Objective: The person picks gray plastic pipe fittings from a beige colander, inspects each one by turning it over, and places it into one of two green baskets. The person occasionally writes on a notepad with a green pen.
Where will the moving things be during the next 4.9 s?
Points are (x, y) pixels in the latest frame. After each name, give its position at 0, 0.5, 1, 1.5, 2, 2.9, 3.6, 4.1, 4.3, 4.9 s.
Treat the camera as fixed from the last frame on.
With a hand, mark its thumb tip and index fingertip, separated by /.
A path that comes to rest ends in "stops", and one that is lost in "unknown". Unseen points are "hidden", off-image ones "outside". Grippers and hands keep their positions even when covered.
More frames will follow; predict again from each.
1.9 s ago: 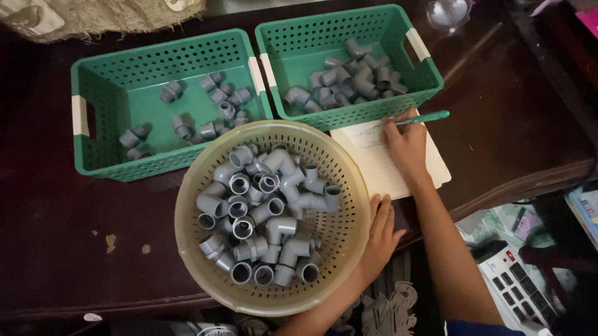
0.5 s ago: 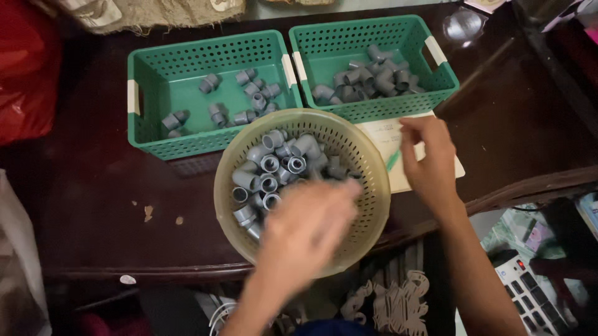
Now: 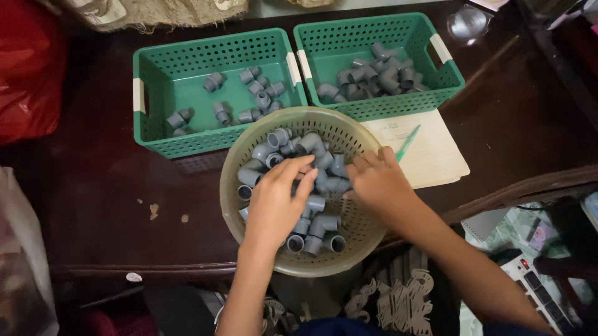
gray plastic elbow fitting: (338, 185) (331, 183) (328, 186) (326, 190) (325, 184) (328, 188) (331, 195) (326, 188) stops
left hand: (315, 175)/(313, 158) (335, 196)/(329, 170) (327, 196)/(326, 173) (322, 201)/(327, 182) (328, 196)/(324, 172) (328, 200)/(330, 172) (332, 205)/(340, 177) (329, 199)/(330, 171) (323, 196)/(324, 169) (327, 200)/(326, 178)
right hand: (345, 196)/(353, 176) (338, 194)/(336, 169) (340, 194)/(337, 170) (336, 198)/(336, 173) (336, 197)/(330, 179) (335, 197)/(328, 176) (336, 207)/(330, 183) (336, 201)/(330, 174) (335, 198)/(329, 171) (334, 203)/(330, 178)

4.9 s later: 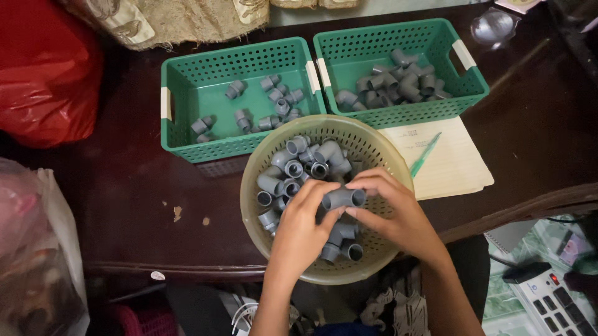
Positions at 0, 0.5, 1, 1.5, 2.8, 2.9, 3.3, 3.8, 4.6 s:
right hand: (349, 212)/(346, 186) (352, 216)/(345, 188) (352, 218)/(345, 195) (351, 215)/(345, 192) (349, 217)/(342, 191) (350, 214)/(343, 186) (352, 209)/(348, 187) (352, 206)/(349, 181) (352, 210)/(358, 194)

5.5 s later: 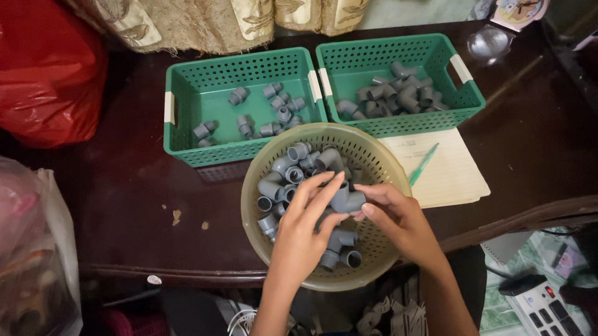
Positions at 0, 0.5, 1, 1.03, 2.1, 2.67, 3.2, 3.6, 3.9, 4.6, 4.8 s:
gray plastic elbow fitting: (347, 200) (347, 200) (347, 201) (347, 201) (347, 201) (347, 201) (349, 205) (349, 201) (353, 201) (358, 210) (356, 210)
left hand: (342, 213)/(343, 176) (349, 216)/(339, 179) (348, 215)/(338, 180) (349, 216)/(338, 180) (349, 218)/(337, 179) (350, 217)/(337, 182) (349, 221)/(338, 184) (348, 215)/(340, 185) (350, 213)/(345, 195) (356, 223)/(354, 202) (358, 222)/(353, 204)
right hand: (365, 210)/(354, 190) (368, 206)/(356, 191) (367, 208)/(357, 191) (368, 207)/(357, 192) (361, 211)/(360, 200) (362, 210)/(356, 198) (356, 218)/(360, 207) (367, 209)/(355, 192) (371, 206)/(357, 186) (371, 192)/(356, 194) (366, 206)/(350, 189)

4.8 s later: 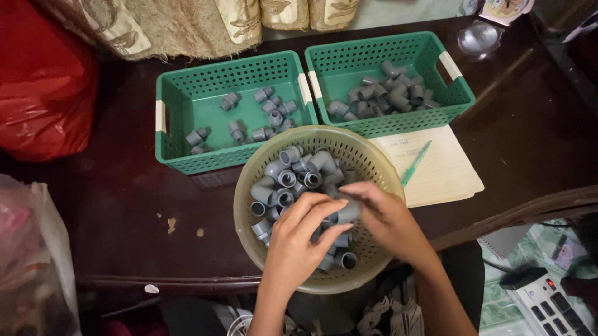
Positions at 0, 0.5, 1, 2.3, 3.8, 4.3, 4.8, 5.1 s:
left hand: (348, 224)/(343, 206) (344, 218)/(336, 199) (347, 222)/(340, 202) (333, 217)/(332, 196) (342, 219)/(334, 191) (347, 227)/(335, 190) stops
right hand: (358, 207)/(342, 190) (349, 214)/(342, 187) (346, 220)/(336, 194) (355, 219)/(350, 195) (359, 212)/(350, 185) (359, 209)/(353, 186) stops

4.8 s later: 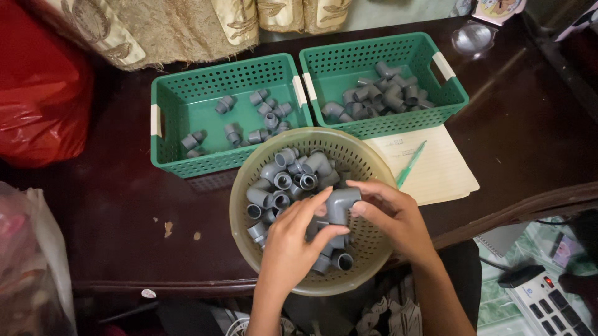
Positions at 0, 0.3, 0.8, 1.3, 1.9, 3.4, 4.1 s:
left hand: (345, 229)/(331, 191) (345, 231)/(330, 191) (340, 226)/(331, 191) (330, 223)/(328, 185) (341, 227)/(332, 191) (339, 227)/(335, 206) (335, 221)/(332, 186)
right hand: (356, 208)/(348, 185) (356, 205)/(346, 185) (353, 211)/(345, 185) (349, 218)/(350, 197) (354, 209)/(347, 189) (357, 214)/(342, 194) (350, 219)/(343, 195)

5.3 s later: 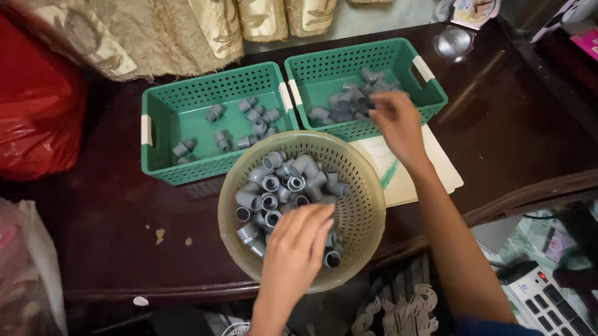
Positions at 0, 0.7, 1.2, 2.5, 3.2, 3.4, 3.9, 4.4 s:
green pen: (390, 174) (433, 136) (441, 123) (403, 147) (377, 173) stops
gray plastic elbow fitting: (365, 103) (312, 88) stops
left hand: (331, 224)/(332, 209) (415, 245)/(409, 219) (412, 242)/(399, 212) (412, 323)/(428, 308) (283, 200)/(285, 182) (284, 202)/(287, 184) (288, 202)/(293, 186) (320, 221)/(308, 185)
right hand: (373, 112)/(370, 99) (421, 144)/(416, 136) (414, 133)/(419, 141) (395, 154)/(387, 148) (311, 256)/(310, 221) (323, 249)/(306, 213) (333, 232)/(310, 199) (331, 199)/(328, 175)

